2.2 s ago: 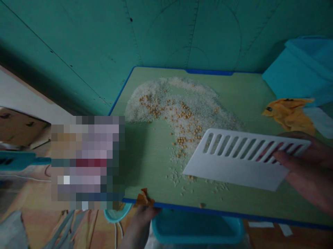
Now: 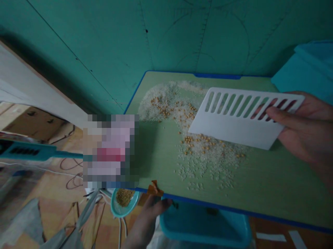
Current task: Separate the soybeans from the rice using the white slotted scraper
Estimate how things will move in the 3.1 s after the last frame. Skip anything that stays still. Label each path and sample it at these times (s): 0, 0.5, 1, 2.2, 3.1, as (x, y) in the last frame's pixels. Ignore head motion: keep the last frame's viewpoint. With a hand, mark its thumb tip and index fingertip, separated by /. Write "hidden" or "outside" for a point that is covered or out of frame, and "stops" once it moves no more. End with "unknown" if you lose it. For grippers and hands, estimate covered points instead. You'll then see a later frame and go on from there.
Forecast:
white slotted scraper: (243, 118) (233, 136) (238, 140) (239, 164) (248, 179)
pile of rice and soybeans: (186, 120) (187, 121) (189, 121) (194, 121) (194, 123)
right hand: (262, 110)/(266, 101) (253, 129)/(256, 122) (258, 131)/(258, 123) (266, 156)/(265, 150) (280, 175)/(278, 165)

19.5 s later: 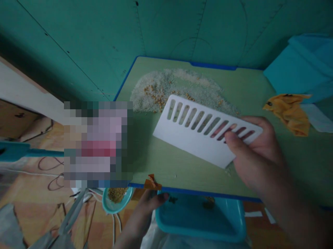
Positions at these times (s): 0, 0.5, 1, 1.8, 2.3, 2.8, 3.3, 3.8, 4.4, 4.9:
white slotted scraper: (204, 131) (270, 101) (259, 108) (240, 117) (236, 131) (230, 143) (230, 149) (231, 157) (231, 166) (231, 178)
shallow teal rectangular tub: (200, 218) (189, 206) (202, 214) (199, 215) (199, 215) (201, 216) (206, 218) stops
pile of rice and soybeans: (182, 95) (186, 111) (186, 111) (183, 110) (183, 110) (186, 109) (190, 109) (192, 110) stops
left hand: (166, 194)/(167, 178) (164, 189)/(167, 181) (170, 192)/(173, 183) (164, 192)/(165, 177) (163, 192)/(164, 177) (163, 192)/(163, 174) (169, 194)/(169, 177) (169, 194)/(170, 175) (169, 194)/(171, 180) (167, 194)/(169, 176)
right hand: (226, 136)/(238, 124) (297, 111)/(330, 95) (280, 109)/(293, 96) (267, 111)/(278, 101) (260, 124)/(264, 114) (258, 135)/(264, 126) (261, 144)/(263, 137) (260, 151)/(259, 144) (264, 159)/(262, 152) (264, 173)/(262, 162)

